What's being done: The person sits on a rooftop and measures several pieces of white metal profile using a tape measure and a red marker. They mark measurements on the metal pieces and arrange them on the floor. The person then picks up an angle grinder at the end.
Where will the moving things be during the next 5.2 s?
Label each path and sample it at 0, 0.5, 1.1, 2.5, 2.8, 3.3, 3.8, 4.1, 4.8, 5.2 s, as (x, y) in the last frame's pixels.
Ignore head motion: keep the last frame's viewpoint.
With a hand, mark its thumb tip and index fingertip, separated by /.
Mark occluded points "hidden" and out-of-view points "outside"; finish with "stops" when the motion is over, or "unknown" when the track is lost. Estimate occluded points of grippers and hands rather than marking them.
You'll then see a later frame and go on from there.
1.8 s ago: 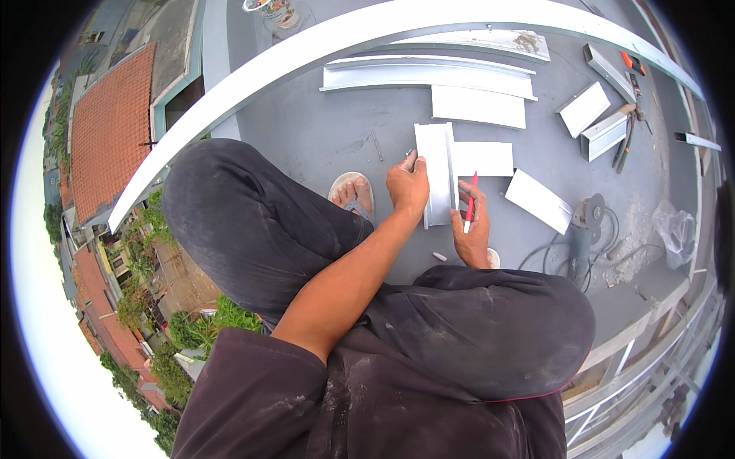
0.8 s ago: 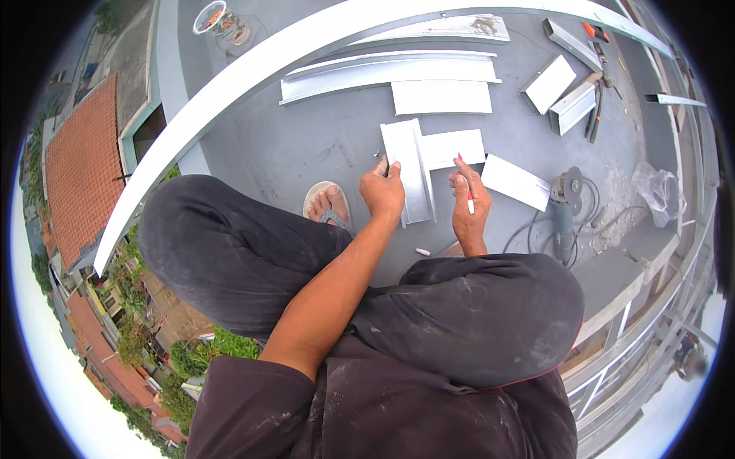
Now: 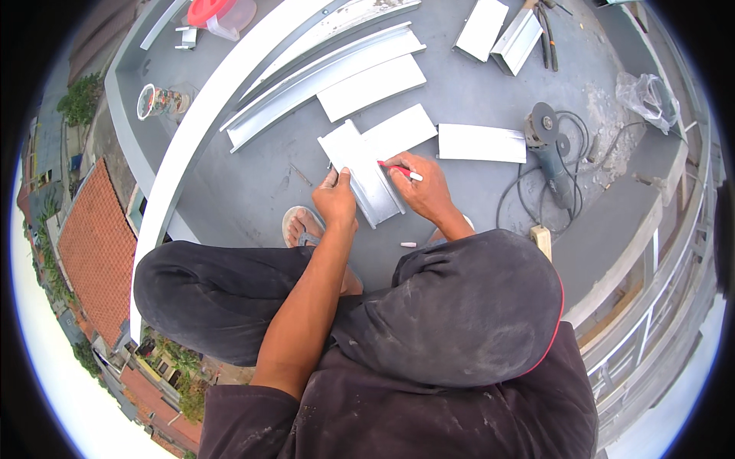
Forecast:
red marker: (401, 171) (413, 179) (524, 242) hidden (505, 161) (442, 133) (431, 134) (442, 116) (471, 80) (482, 93)
short silver metal channel: (362, 174) (389, 168) (551, 212) (524, 209) stops
short white metal profile: (393, 135) (393, 135) (382, 140) (399, 117) stops
green tape measure: hidden hidden hidden hidden (477, 176) (442, 162) (432, 167) (443, 146) (469, 98) (477, 98)
left hand: (346, 168)/(341, 164) (335, 151)/(310, 146) (392, 168)/(358, 144) (466, 214)/(465, 205) (465, 176)/(464, 163) (429, 166)/(421, 152) (416, 166)/(405, 159) (383, 135)/(376, 138) (354, 114)/(346, 123) (352, 115)/(345, 123)
right hand: (396, 170)/(394, 163) (406, 190)/(412, 169) (510, 242)/(526, 233) (488, 278)/(516, 268) (468, 200)/(501, 150) (444, 186)/(430, 127) (438, 185)/(419, 129) (452, 161)/(434, 110) (470, 106)/(466, 72) (452, 116)/(481, 84)

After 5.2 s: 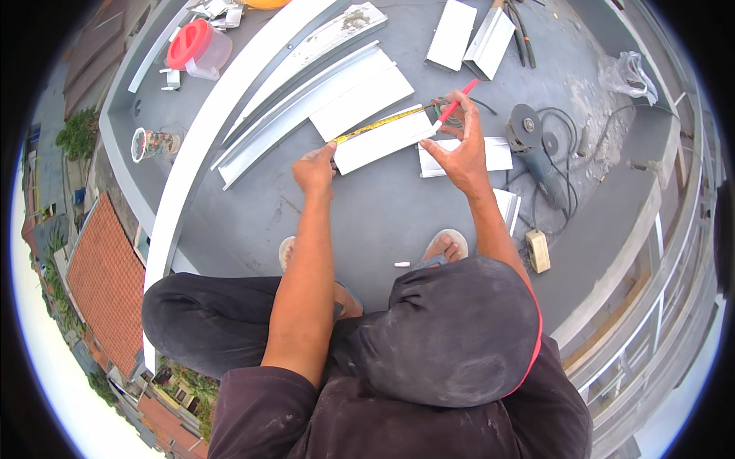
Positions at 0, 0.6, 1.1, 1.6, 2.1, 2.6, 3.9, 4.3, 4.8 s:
red marker: (454, 106) (439, 135) (429, 131) (425, 127) (451, 115) (423, 72) (402, 85) (401, 84) (433, 80)
green tape measure: (451, 110) (454, 110) (455, 110) (455, 110) (448, 107) (424, 77) (423, 67) stops
left hand: (334, 143)/(328, 151) (333, 143)/(329, 151) (333, 143)/(329, 152) (333, 143)/(330, 151) (333, 145)/(330, 153) (315, 130)/(310, 139) (317, 116)/(314, 125) stops
right hand: (426, 134)/(452, 96) (424, 126)/(426, 120) (415, 123)/(415, 122) (411, 123)/(414, 121) (434, 115)/(445, 93) (422, 91)/(422, 55) (393, 88)/(390, 83) (391, 87)/(391, 81) (411, 81)/(416, 61)

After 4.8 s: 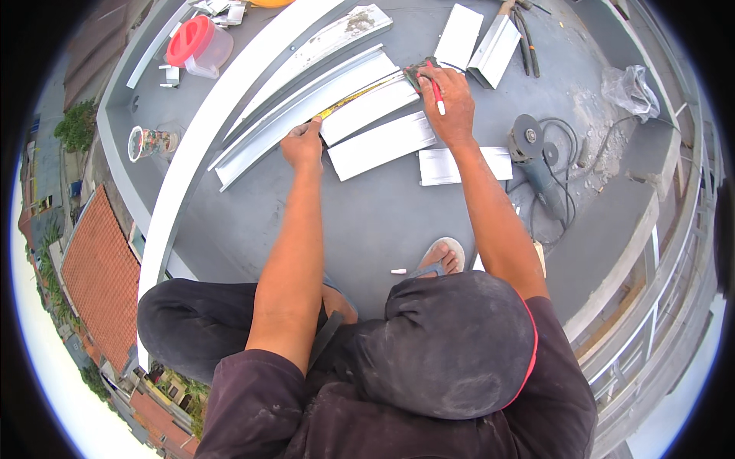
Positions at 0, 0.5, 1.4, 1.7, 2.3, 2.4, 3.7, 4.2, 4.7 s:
red marker: (435, 88) (431, 81) (525, 267) (514, 291) (520, 278) (520, 278) (520, 278) hidden hidden
short white metal profile: (369, 110) (369, 110) (379, 112) (386, 114) stops
short white metal profile: (465, 165) (465, 165) (465, 165) (465, 165) (471, 174) (474, 180) (545, 154) stops
green tape measure: (423, 76) (418, 75) (504, 256) hidden hidden hidden hidden hidden hidden
angle grinder: (535, 166) (535, 166) (535, 166) (535, 166) (534, 161) (533, 158) (498, 189) (505, 201) (510, 202)
left hand: (317, 120)/(313, 129) (309, 122)/(310, 130) (323, 135)/(305, 145) (379, 164)/(338, 151) (440, 201)/(423, 185) (440, 203)/(430, 196) (487, 195)/(504, 230) (494, 206)/(507, 245) (502, 206)/(516, 249)
right hand: (413, 87)/(418, 67) (423, 95)/(414, 67) (499, 272)/(515, 240) (496, 309)/(504, 289) (531, 179)/(548, 161) (533, 178)/(551, 161) (536, 173)/(510, 168) (538, 187)/(507, 181) (550, 184)/(511, 186)

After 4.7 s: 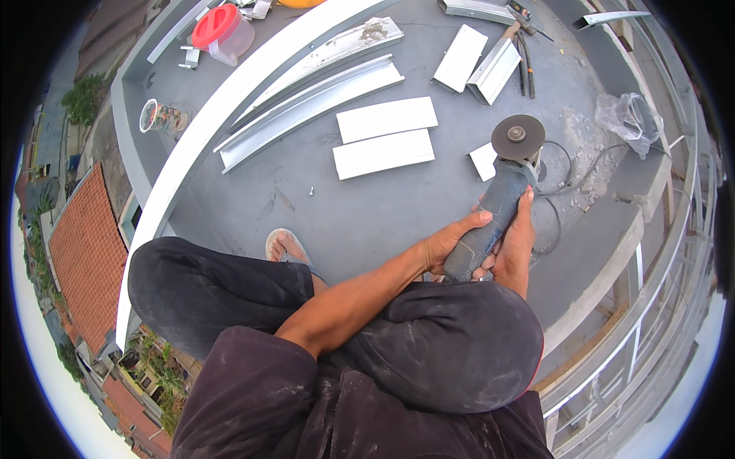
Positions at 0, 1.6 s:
short white metal profile: (384, 154) (399, 156)
angle grinder: (494, 204) (481, 189)
left hand: (486, 208)/(497, 250) (392, 169)/(386, 161)
right hand: (533, 191)/(496, 192) (472, 207)/(482, 191)

